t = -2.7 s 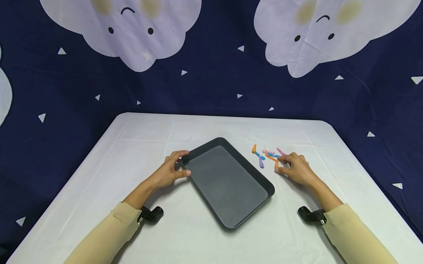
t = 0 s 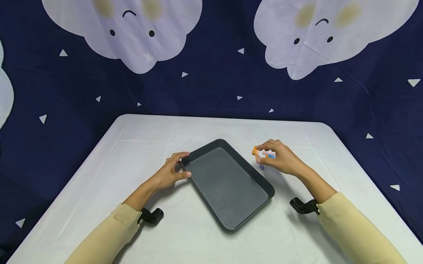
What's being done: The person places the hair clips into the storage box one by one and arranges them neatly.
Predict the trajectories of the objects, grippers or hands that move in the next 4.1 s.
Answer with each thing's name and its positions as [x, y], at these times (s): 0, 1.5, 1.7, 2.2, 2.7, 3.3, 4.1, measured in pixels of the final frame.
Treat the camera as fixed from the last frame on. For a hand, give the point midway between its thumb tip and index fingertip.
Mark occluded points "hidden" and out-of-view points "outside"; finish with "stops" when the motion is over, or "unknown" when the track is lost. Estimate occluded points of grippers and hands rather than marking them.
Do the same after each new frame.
orange hair clip: [256, 153] [230, 153] [229, 153] [227, 153] [213, 154] [202, 163] [196, 175]
right hand: [257, 155] [230, 155] [230, 155] [227, 155] [213, 155] [202, 164] [195, 176]

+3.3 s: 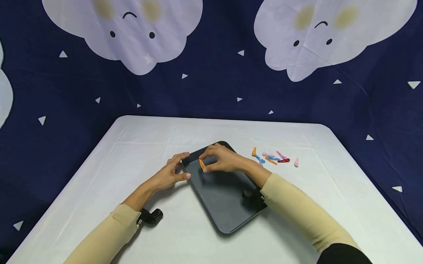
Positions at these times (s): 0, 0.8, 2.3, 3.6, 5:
orange hair clip: [202, 164] [196, 176] [195, 181] stops
right hand: [202, 166] [195, 177] [193, 182] [233, 152] [258, 158]

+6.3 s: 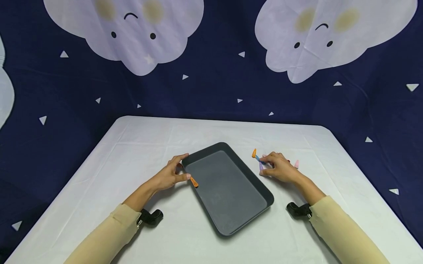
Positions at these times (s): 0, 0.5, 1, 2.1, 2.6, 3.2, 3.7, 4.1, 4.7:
purple hair clip: [261, 167] [261, 167] [262, 167] [232, 157] [217, 161] [206, 165] [200, 175] [198, 177] [198, 179]
right hand: [261, 167] [261, 167] [262, 165] [232, 158] [216, 162] [205, 166] [198, 175] [197, 178] [196, 180]

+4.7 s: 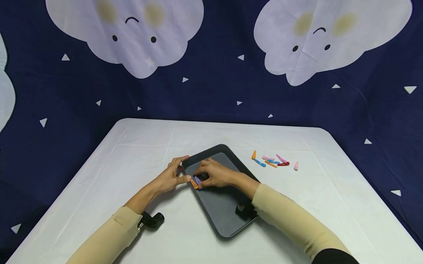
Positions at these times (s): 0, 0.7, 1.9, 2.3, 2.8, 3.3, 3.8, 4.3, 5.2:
right hand: [196, 182] [196, 183] [233, 154] [252, 154] [262, 157] [267, 158] [265, 160] [261, 161] [260, 158]

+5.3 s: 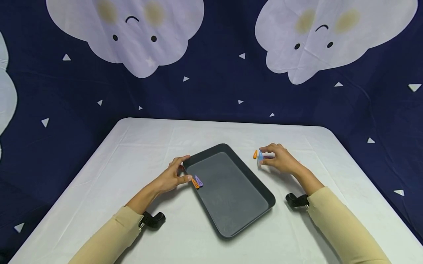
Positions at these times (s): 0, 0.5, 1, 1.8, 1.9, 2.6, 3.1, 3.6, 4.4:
blue hair clip: [260, 156] [251, 149] [231, 153] [211, 162] [209, 165] [204, 175] [203, 176] [203, 178] [203, 180]
right hand: [261, 156] [250, 150] [231, 153] [209, 163] [208, 164] [202, 175] [202, 177] stops

